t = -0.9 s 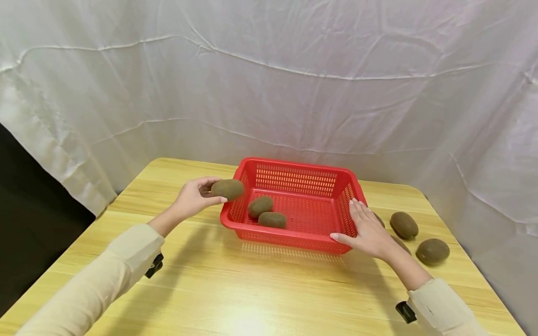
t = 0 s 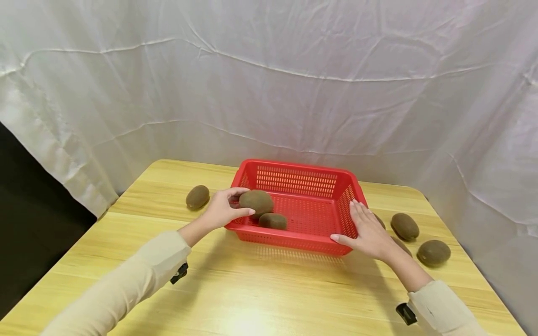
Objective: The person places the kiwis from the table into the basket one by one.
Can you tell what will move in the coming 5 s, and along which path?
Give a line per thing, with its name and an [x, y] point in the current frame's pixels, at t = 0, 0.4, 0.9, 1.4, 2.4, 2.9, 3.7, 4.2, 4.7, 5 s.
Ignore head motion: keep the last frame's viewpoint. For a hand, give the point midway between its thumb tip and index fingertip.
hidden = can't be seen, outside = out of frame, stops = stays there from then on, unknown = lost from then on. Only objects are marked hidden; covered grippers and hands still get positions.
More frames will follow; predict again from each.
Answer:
brown kiwi: [256, 203] [265, 204] [279, 206] [289, 210] [303, 224] [298, 225] stops
left hand: [255, 201] [266, 203] [280, 206] [291, 210] [305, 223] [302, 213] [274, 191] [258, 189] [243, 184] [231, 184]

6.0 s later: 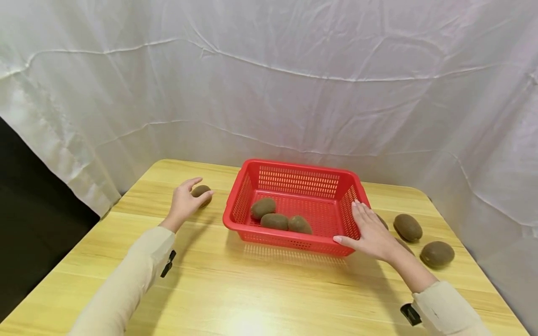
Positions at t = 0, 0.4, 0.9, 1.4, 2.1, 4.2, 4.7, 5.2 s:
brown kiwi: [201, 194] [201, 194] [201, 194] [201, 194] [201, 196] [208, 189] [212, 183] [216, 179]
left hand: [210, 185] [205, 186] [198, 187] [198, 193] [201, 200] [207, 190] [210, 184] [215, 180]

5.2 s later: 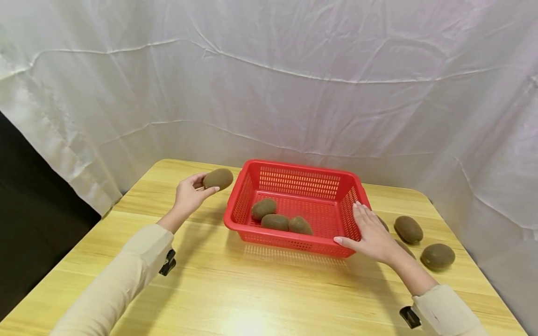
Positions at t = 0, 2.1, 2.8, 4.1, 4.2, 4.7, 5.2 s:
brown kiwi: [218, 179] [276, 193] [291, 200] [290, 210] stops
left hand: [216, 180] [275, 193] [292, 198] [295, 191] [291, 190] [274, 187] [264, 196]

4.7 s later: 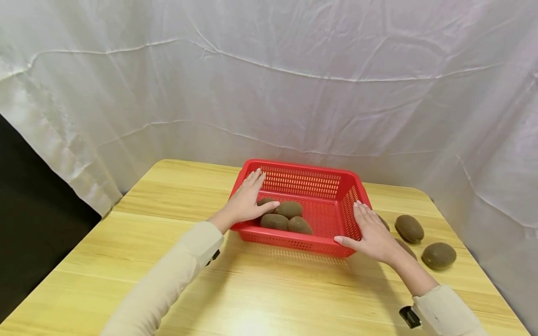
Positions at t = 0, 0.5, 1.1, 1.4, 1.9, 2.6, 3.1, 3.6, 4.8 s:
left hand: [273, 187] [264, 196] unknown

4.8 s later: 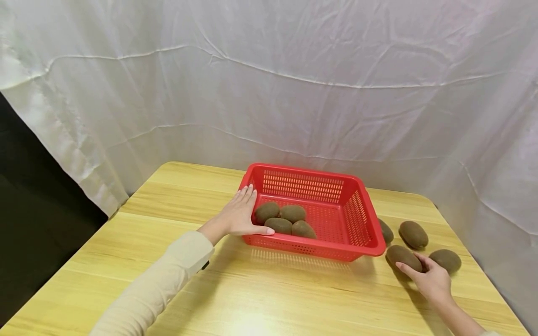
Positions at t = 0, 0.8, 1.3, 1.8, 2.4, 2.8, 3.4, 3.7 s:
brown kiwi: [404, 260] [421, 248] [419, 233] [410, 222] [389, 210] [376, 206] [357, 202] [350, 201]
right hand: [408, 259] [428, 246] [422, 233] [416, 222] [395, 210] [380, 206] [363, 202] [356, 201]

